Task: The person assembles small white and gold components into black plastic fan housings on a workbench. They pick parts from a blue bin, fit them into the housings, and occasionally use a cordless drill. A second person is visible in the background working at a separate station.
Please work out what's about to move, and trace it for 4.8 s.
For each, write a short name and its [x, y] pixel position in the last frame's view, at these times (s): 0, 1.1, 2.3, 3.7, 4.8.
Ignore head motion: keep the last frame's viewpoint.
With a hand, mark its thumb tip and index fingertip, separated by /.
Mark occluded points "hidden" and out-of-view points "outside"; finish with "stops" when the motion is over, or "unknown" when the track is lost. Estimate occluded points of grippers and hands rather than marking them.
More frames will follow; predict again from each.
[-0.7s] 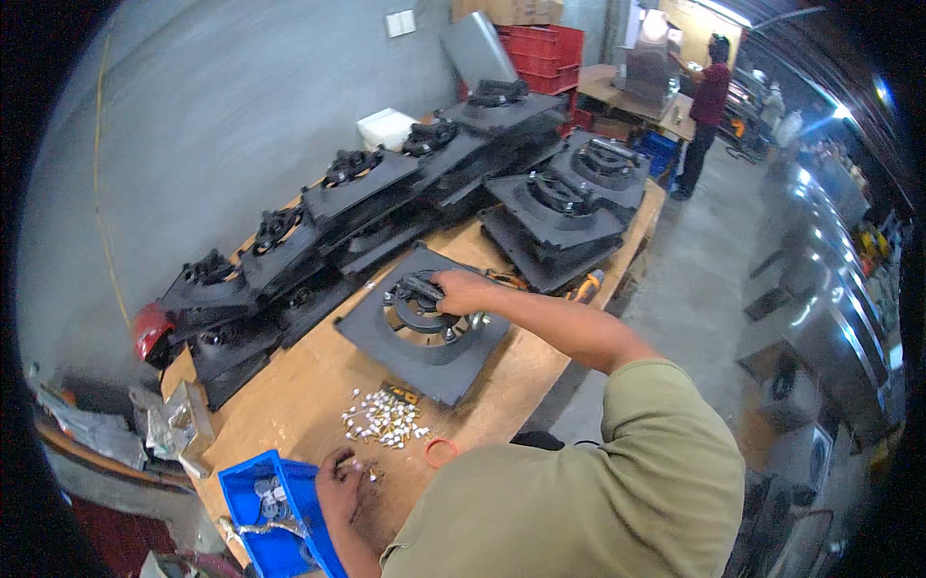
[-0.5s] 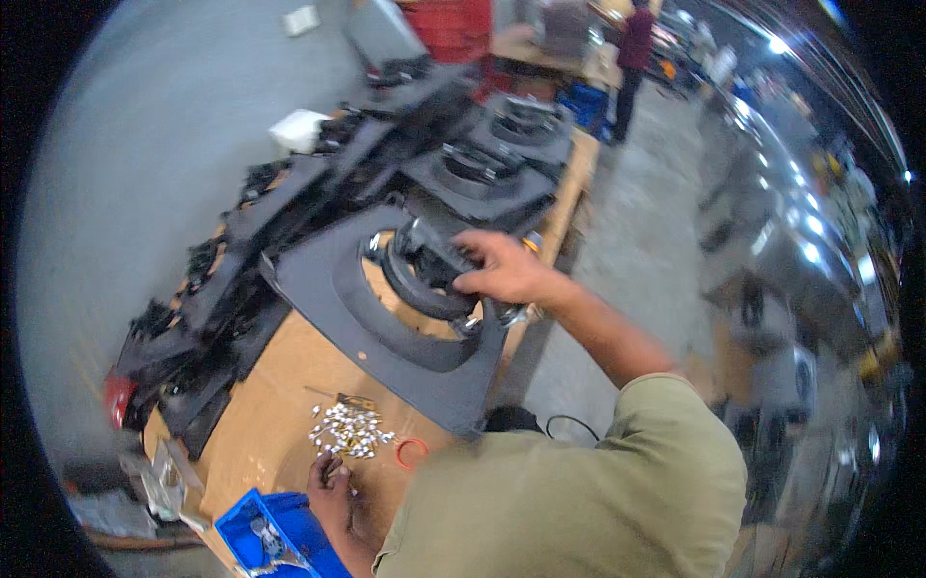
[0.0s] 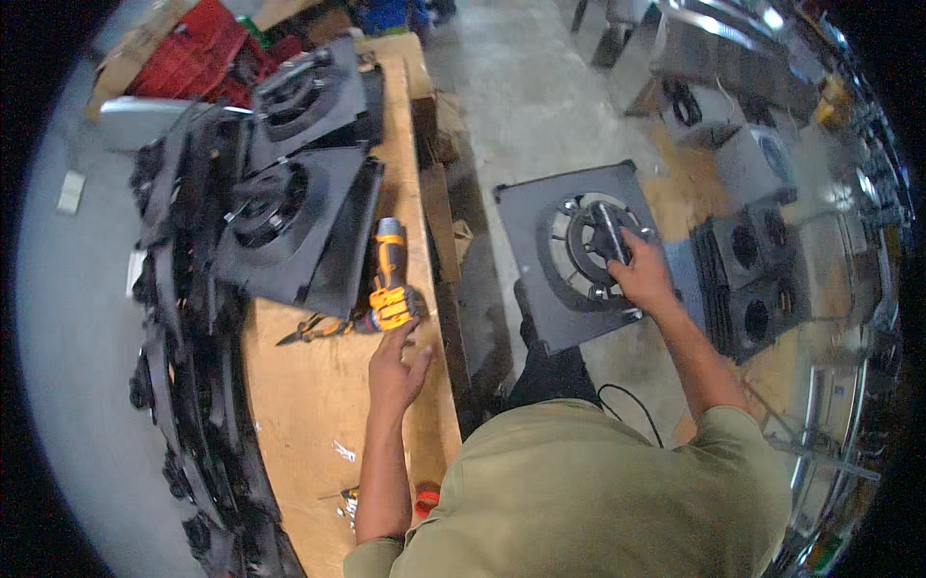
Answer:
black plastic fan housing: [582, 250] [426, 164] hidden hidden hidden
black plastic fan housing: [307, 98] [307, 98] [307, 98] [304, 46] [299, 432]
left hand: [426, 350]/[413, 321] [431, 208]/[419, 197] [442, 205]/[434, 192] [432, 465]/[422, 471] [415, 492]/[412, 495]
right hand: [614, 267]/[623, 231] [409, 166]/[404, 169] [518, 224]/[505, 221] [303, 22]/[297, 11] [273, 413]/[255, 390]

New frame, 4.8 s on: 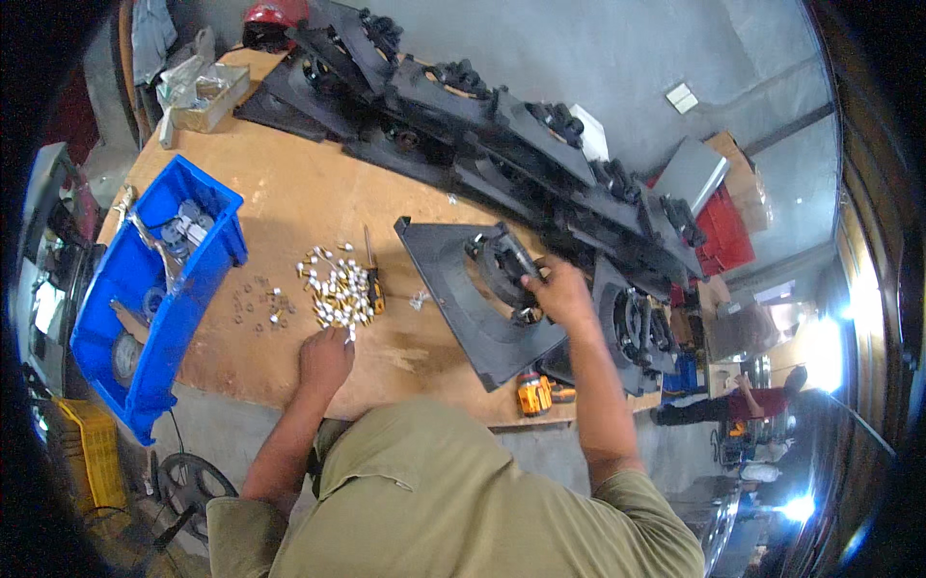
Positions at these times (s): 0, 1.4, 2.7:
black plastic fan housing: [492, 289] [453, 288] [453, 288]
small white and gold component: hidden [436, 372] [488, 372]
left hand: [351, 346]/[344, 340] [281, 329]/[279, 314] [156, 299]/[150, 289]
right hand: [527, 283]/[541, 269] [434, 377]/[433, 369] [484, 379]/[486, 369]

